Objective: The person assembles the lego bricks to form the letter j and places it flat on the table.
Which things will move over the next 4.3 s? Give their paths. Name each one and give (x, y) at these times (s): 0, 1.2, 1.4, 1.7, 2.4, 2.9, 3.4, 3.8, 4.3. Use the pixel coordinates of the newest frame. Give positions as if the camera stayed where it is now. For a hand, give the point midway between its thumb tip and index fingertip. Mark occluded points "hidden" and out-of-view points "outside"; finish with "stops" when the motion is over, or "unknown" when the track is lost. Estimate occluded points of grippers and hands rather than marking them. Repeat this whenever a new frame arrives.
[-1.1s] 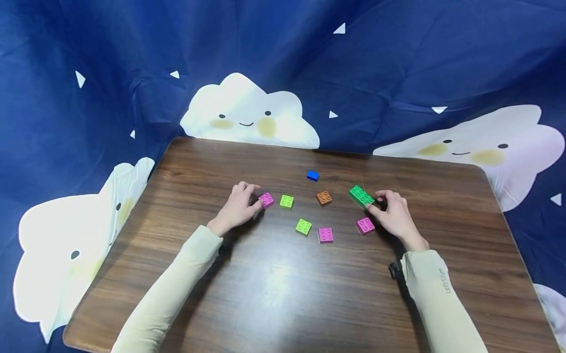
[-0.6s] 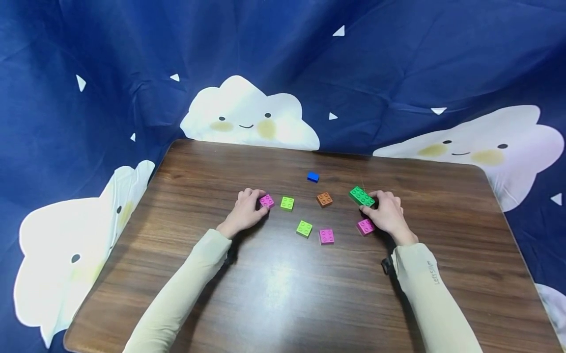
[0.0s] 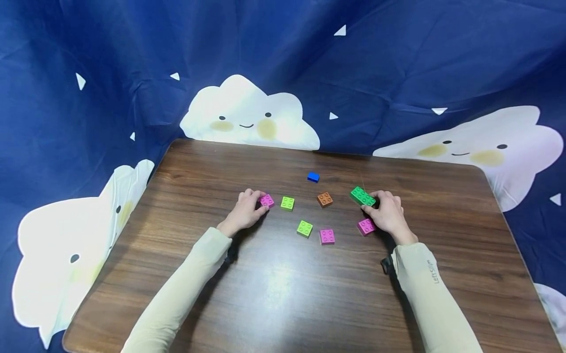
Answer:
long green lego brick: (363, 197) (346, 216) (338, 228) (328, 247) (313, 259) stops
pink square lego brick: (267, 200) (265, 203) (265, 203) (265, 203) (265, 202) (265, 203) (265, 204) (269, 210) (276, 223)
left hand: (273, 202) (272, 204) (272, 205) (271, 204) (272, 205) (271, 205) (272, 206) (274, 212) (283, 224)
right hand: (374, 201) (357, 218) (350, 230) (339, 249) (324, 260) (320, 259) stops

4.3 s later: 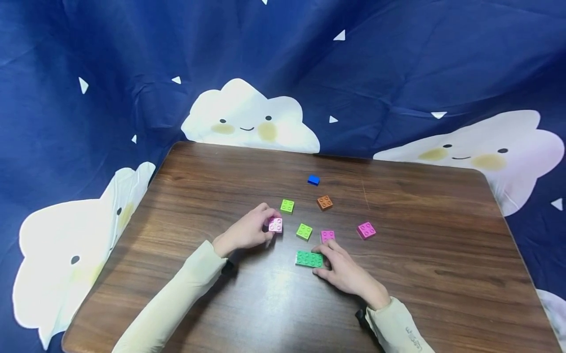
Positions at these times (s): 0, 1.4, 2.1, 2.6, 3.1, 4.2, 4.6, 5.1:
pink square lego brick: (275, 226) (296, 255) stops
left hand: (282, 227) (305, 256) (304, 259) stops
right hand: (318, 261) (320, 262) (319, 261) (319, 262) (319, 262) (336, 245) (373, 222) (371, 228)

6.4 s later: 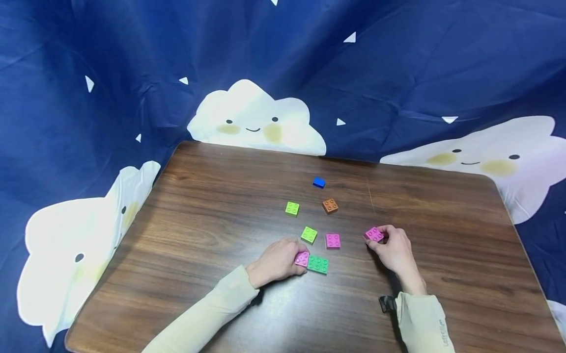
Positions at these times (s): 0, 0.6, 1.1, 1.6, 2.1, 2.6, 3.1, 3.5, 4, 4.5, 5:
pink square lego brick: (374, 234) (374, 236) (357, 250) (334, 258) (329, 264) stops
right hand: (380, 237) (379, 237) (361, 250) (339, 259) (332, 264) (333, 265) (333, 266) (332, 267) (331, 266) (331, 266) (335, 263)

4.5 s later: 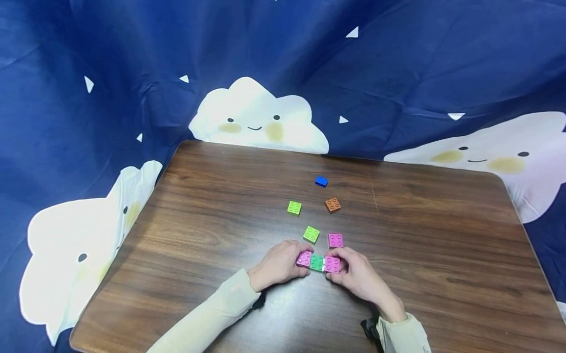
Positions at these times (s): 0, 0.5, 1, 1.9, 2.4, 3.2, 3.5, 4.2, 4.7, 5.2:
pink square lego brick: (335, 240) (335, 240) (335, 240) (335, 240) (339, 240) (342, 239) (343, 240) (346, 238) stops
right hand: (333, 267) (338, 264) (353, 237) (344, 242) (349, 243) (351, 243) (352, 243) (354, 241) stops

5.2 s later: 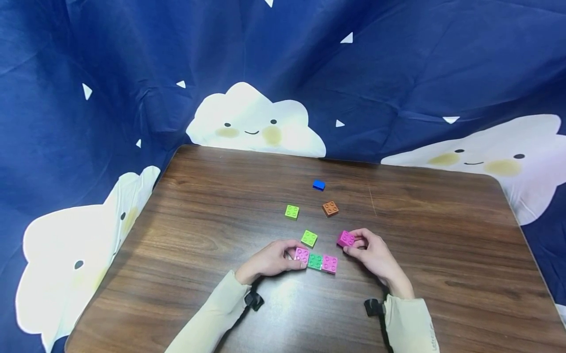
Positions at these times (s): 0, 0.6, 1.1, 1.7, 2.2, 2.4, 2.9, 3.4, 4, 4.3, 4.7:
pink square lego brick: (346, 239) (345, 239) (341, 245) (335, 251) (332, 256) (331, 258) stops
right hand: (354, 241) (352, 241) (349, 246) (341, 251) (337, 257) (336, 258) stops

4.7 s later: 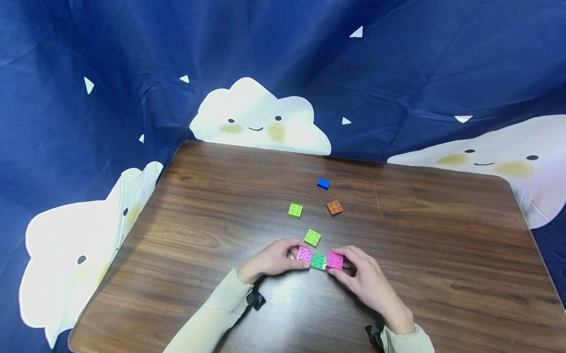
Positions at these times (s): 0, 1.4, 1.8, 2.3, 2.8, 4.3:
long green lego brick: (318, 262) (319, 261) (319, 261) (319, 261) (318, 260) (331, 254)
pink square lego brick: (304, 254) (304, 254) (304, 254) (304, 254) (303, 254) (317, 249)
pink square lego brick: (335, 261) (334, 262) (334, 261) (334, 262) (333, 261) (347, 255)
left hand: (316, 259) (317, 260) (317, 260) (317, 260) (316, 259) (317, 237)
right hand: (337, 261) (336, 263) (336, 262) (335, 262) (333, 261) (347, 255)

